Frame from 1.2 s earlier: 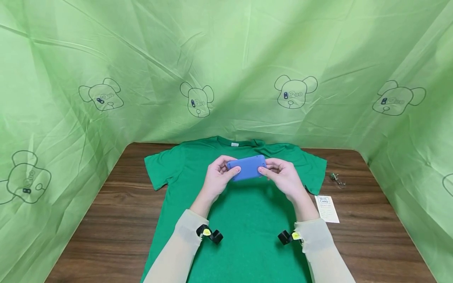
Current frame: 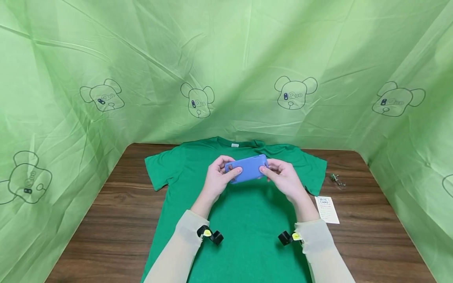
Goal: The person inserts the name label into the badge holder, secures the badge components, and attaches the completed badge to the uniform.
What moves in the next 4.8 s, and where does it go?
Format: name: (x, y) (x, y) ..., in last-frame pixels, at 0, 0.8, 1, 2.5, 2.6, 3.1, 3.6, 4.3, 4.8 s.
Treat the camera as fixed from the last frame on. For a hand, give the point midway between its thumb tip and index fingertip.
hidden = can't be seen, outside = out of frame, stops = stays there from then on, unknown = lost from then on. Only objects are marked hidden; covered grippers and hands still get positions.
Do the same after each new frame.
solid blue badge holder back plate: (249, 168) (251, 167) (252, 167) (267, 163) (268, 162) (288, 164) (295, 165) (300, 167) (315, 171)
left hand: (238, 166) (234, 163) (233, 163) (229, 162) (229, 162) stops
right hand: (259, 166) (261, 166) (261, 166) (275, 160) (277, 160) (292, 157) (296, 155) (306, 154) (322, 158)

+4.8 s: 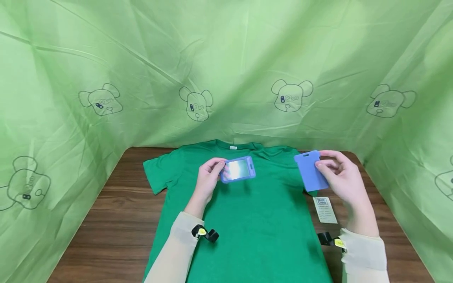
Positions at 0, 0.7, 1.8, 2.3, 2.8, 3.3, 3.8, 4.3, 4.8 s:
solid blue badge holder back plate: (312, 171) (349, 180) (353, 202) (351, 203) (350, 203) (346, 205) stops
right hand: (319, 159) (357, 171) (357, 193) (354, 196) (352, 195) (352, 193) (348, 192) (334, 196) (326, 205)

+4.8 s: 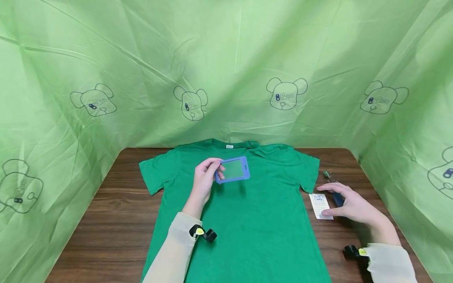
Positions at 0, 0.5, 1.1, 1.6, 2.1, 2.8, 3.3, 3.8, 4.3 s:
right hand: (322, 202) (319, 204) (320, 204) (320, 204) (320, 205) (321, 200) (321, 198) (324, 194) (325, 192)

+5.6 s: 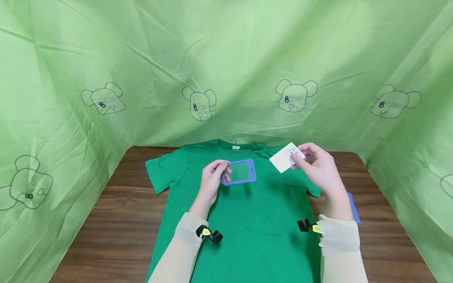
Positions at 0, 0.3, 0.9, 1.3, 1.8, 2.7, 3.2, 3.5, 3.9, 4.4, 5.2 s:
white printed name card: (287, 157) (282, 159) (265, 160) (263, 161) (259, 164) (252, 169) (251, 170) (249, 170) (248, 171) (246, 171) (244, 172)
left hand: (227, 164) (227, 164) (227, 164) (228, 163) (229, 164) (230, 165) (231, 165) (231, 166) (231, 166) (237, 168) (236, 170)
right hand: (294, 155) (288, 157) (275, 160) (271, 161) (266, 165) (257, 169) (255, 170) (254, 171) (253, 173) stops

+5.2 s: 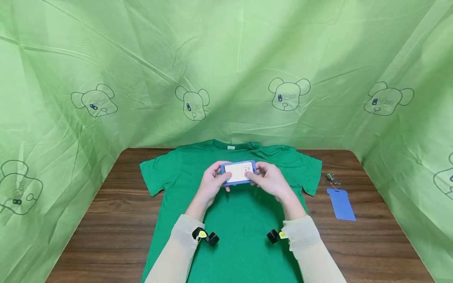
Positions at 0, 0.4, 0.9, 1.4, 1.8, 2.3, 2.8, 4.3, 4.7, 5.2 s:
right hand: (247, 175) (246, 176) (246, 176) (246, 176) (245, 175) (252, 172) (276, 164) (342, 190) (343, 196) (340, 195)

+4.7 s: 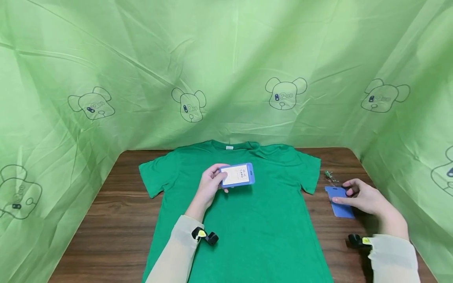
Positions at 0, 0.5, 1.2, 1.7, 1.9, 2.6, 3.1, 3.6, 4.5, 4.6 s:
solid blue badge holder back plate: (340, 202) (336, 202) (328, 200) (329, 200) (331, 200) (335, 195) (335, 196) (334, 195) (323, 181) (322, 180)
right hand: (341, 194) (338, 193) (325, 195) (330, 196) (332, 196) (333, 185) (332, 185) (335, 182) (335, 175) (331, 172)

